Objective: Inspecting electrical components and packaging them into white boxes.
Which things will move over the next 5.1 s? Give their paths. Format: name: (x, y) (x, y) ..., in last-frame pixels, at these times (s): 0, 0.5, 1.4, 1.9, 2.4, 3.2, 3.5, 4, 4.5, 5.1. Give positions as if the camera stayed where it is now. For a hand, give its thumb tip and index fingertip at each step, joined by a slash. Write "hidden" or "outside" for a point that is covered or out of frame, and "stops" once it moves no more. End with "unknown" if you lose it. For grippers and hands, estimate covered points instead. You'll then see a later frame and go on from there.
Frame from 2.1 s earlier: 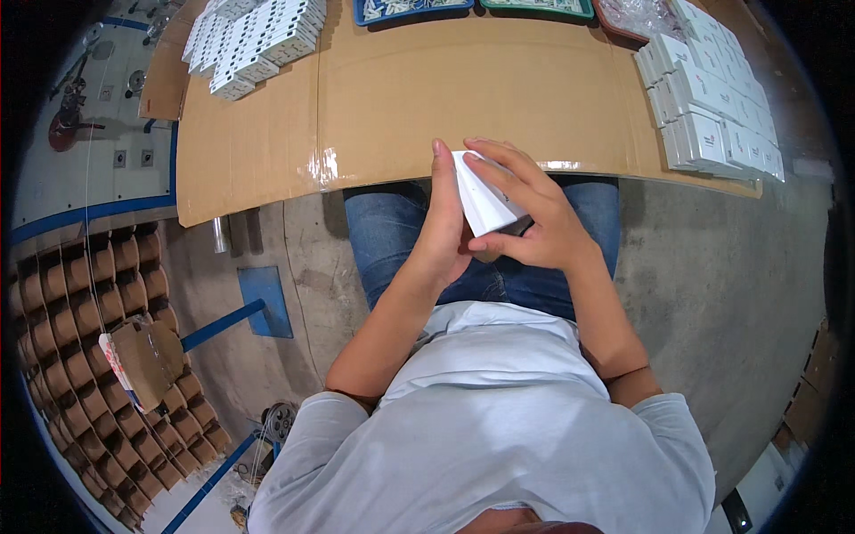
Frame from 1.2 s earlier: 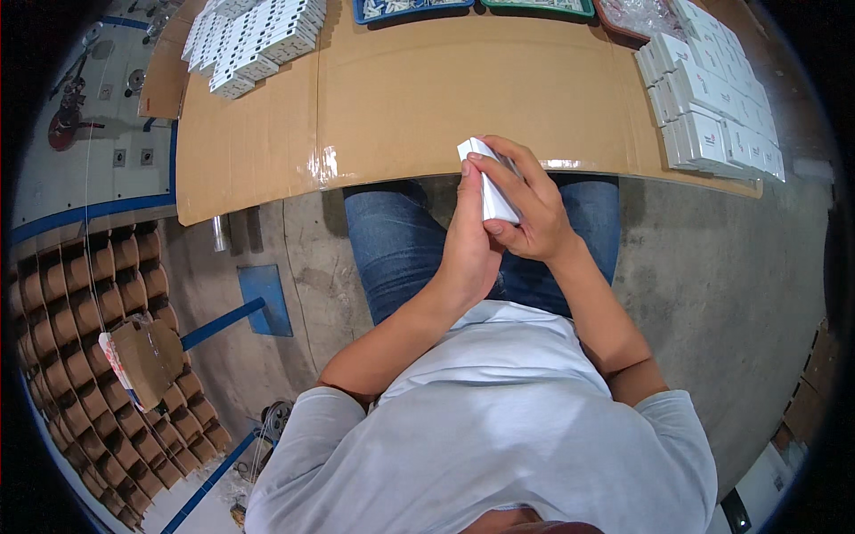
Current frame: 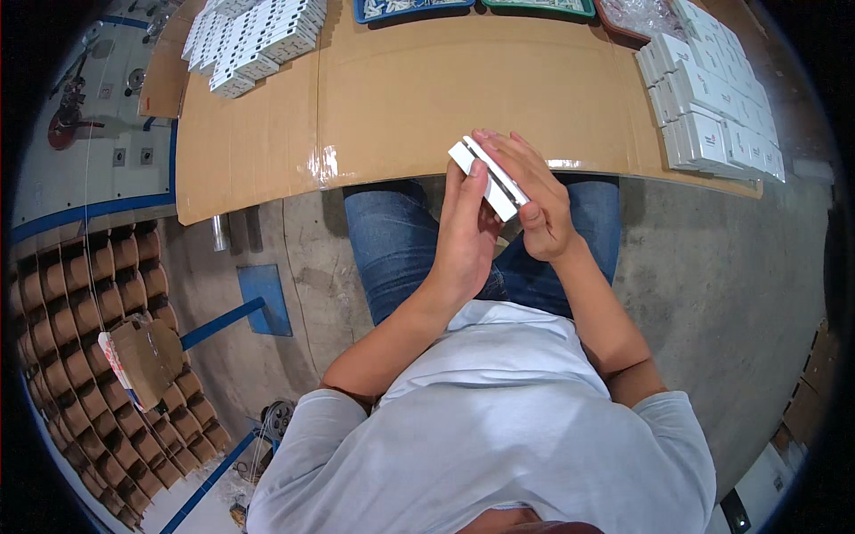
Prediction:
white square plastic box base with components: (481, 182) (486, 178) (466, 162) (470, 156) (476, 170) (479, 190) (473, 203) (474, 203) (504, 193) (472, 174)
white square plastic cover: (496, 171) (498, 170) (480, 155) (475, 151) (493, 168) (490, 193) (486, 204) (489, 199) (522, 188) (482, 149)
left hand: (467, 163)/(486, 146) (469, 163)/(477, 139) (500, 179)/(433, 118) (504, 189)/(432, 115) (452, 143)/(489, 137) (465, 172)/(505, 163) (460, 187)/(500, 176) (455, 189)/(495, 173) (521, 193)/(481, 127) (519, 206)/(425, 121)
right hand: (523, 207)/(486, 147) (522, 200)/(495, 152) (508, 212)/(499, 162) (493, 191)/(496, 148) (481, 222)/(488, 134) (485, 234)/(473, 159) (485, 242)/(467, 175) (504, 245)/(469, 173) (559, 185)/(510, 127) (516, 171)/(467, 135)

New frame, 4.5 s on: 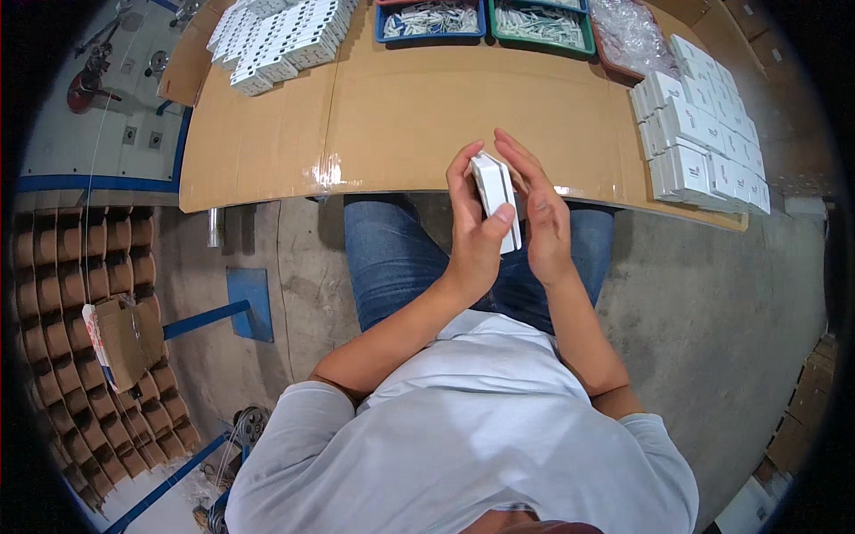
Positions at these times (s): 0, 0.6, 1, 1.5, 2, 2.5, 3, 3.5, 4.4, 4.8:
white square plastic box base with components: (493, 203) (466, 184) (470, 176) (478, 183) (478, 193) (480, 185) (467, 195) (458, 204) (429, 178) (479, 200)
white square plastic cover: (509, 199) (476, 162) (484, 176) (494, 180) (495, 186) (489, 182) (476, 191) (470, 199) (440, 173) (486, 196)
left hand: (508, 203)/(477, 145) (506, 216)/(428, 134) (462, 160)/(496, 165) (466, 166)/(499, 169) (466, 174)/(500, 176) (505, 222)/(449, 135) (492, 248)/(450, 149) (470, 232)/(450, 160) (376, 149)/(435, 132) (427, 137)/(495, 154)
right hand: (542, 195)/(503, 145) (505, 181)/(464, 150) (463, 212)/(474, 141) (482, 212)/(480, 154) (496, 216)/(482, 163) (525, 170)/(486, 150) (467, 180)/(447, 162) (472, 182)/(449, 169) (463, 217)/(463, 165) (473, 239)/(481, 157)

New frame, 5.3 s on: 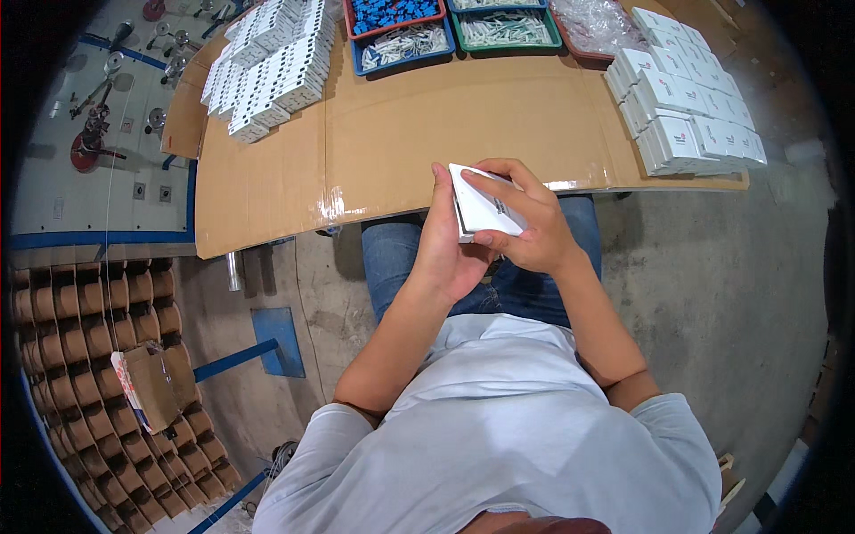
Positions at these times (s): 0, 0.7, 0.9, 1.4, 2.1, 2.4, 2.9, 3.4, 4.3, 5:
white square plastic box base with components: (480, 211) (478, 233) (477, 236) (477, 234) (477, 219) (470, 206) (457, 219) (443, 201) (446, 165) (440, 146)
white square plastic cover: (486, 203) (489, 226) (488, 229) (486, 228) (472, 210) (486, 204) (465, 219) (451, 193) (498, 161) (515, 131)
left hand: (435, 168)/(493, 171) (436, 183)/(492, 184) (435, 185)/(491, 186) (434, 187)/(491, 184) (429, 178)/(487, 174) (454, 183)/(460, 154) (480, 255)/(445, 168) (441, 228)/(432, 166) (418, 174)/(437, 165) (462, 168)/(421, 140)
right hand: (474, 245)/(471, 176) (478, 248)/(472, 194) (479, 247)/(472, 198) (478, 238)/(468, 198) (484, 214)/(464, 189) (510, 213)/(486, 165) (446, 218)/(447, 176) (440, 205)/(438, 176) (499, 164)/(493, 142) (512, 162)/(522, 138)

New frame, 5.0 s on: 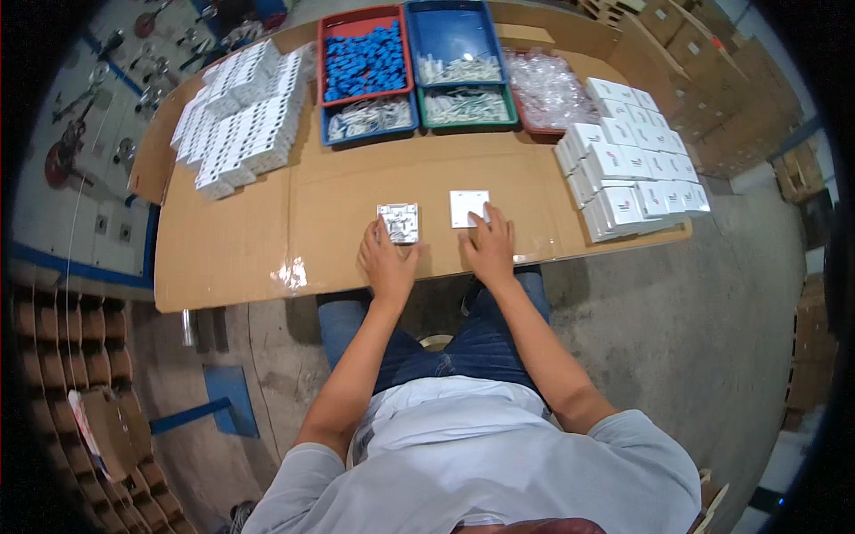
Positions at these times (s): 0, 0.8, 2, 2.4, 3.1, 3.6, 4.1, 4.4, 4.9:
left hand: (418, 244)/(380, 215) (452, 326)/(454, 320) (433, 359)/(426, 361) (455, 326)/(453, 306) (462, 320)/(451, 314) (461, 311)/(445, 312) (459, 311)/(445, 312) (461, 310)/(448, 308) (465, 311)/(452, 305)
right hand: (464, 237)/(474, 214) (463, 236)/(476, 211) (459, 258)/(476, 232) (457, 260)/(472, 234) (459, 249)/(477, 217) (460, 242)/(481, 211) (464, 242)/(483, 213) (530, 163)/(532, 151) (536, 122)/(540, 110)

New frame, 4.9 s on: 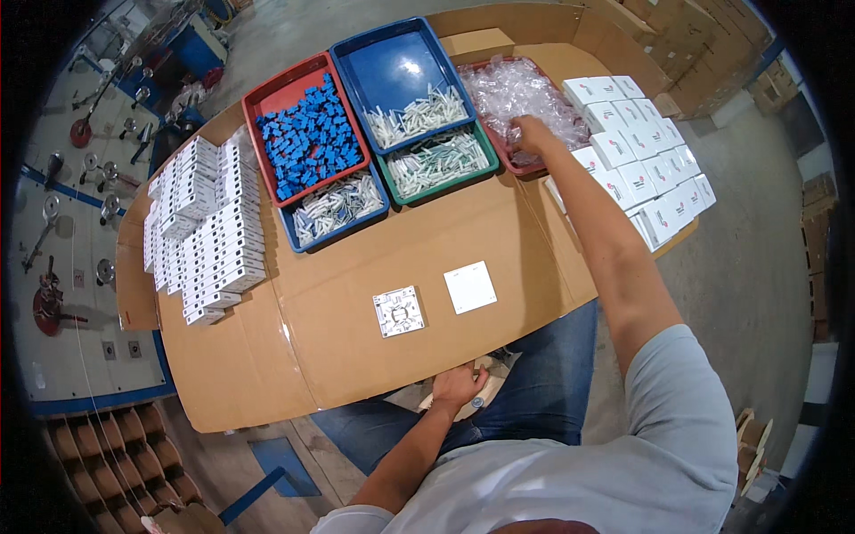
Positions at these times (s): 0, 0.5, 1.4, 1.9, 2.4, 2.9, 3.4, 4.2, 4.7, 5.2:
small clear plastic bag: hidden hidden (539, 130) (455, 328) (442, 334) (448, 328) (444, 330) (435, 351) (440, 345) (436, 352)
left hand: (484, 368)/(470, 363) (478, 370)/(464, 365) (480, 365)/(468, 363) (457, 337)/(454, 332) (425, 336)/(429, 335) (424, 343)/(414, 342) (446, 345)/(442, 340) (424, 345)/(419, 343) (427, 339)/(435, 352) (416, 336)/(421, 354)
right hand: (509, 143)/(510, 127) (508, 113)/(509, 108) (537, 121)/(531, 118) (463, 318)/(455, 310) (460, 323)/(453, 324) (458, 322)/(454, 322) (451, 331)/(447, 328) (448, 353)/(440, 347) (454, 345)/(448, 340) (449, 349)/(447, 350)

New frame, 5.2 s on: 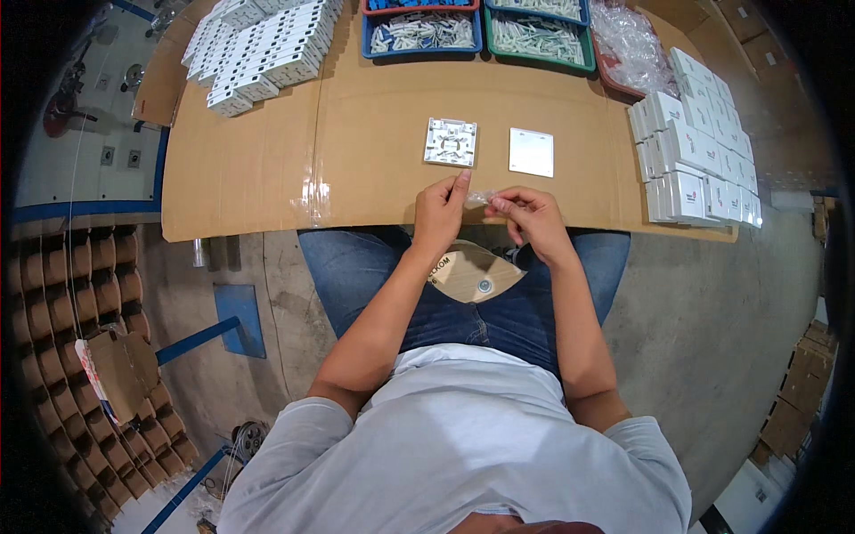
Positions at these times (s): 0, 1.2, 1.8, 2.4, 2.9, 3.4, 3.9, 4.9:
small clear plastic bag: (478, 199) (489, 193) (495, 198) (490, 198) (491, 198) (490, 198) (496, 201) (422, 163)
left hand: (466, 172)/(459, 200) (490, 197)/(493, 189) (487, 190)/(491, 194) (481, 189)/(484, 192) (495, 212)/(491, 186) (497, 208)/(487, 185) (493, 214)/(491, 192) (435, 166)/(422, 151)
right hand: (496, 200)/(491, 202) (505, 199)/(504, 193) (513, 199)/(506, 191) (511, 201)/(499, 192) (510, 200)/(500, 193) (512, 197)/(503, 195) (511, 200)/(501, 196) (561, 110)/(565, 100)

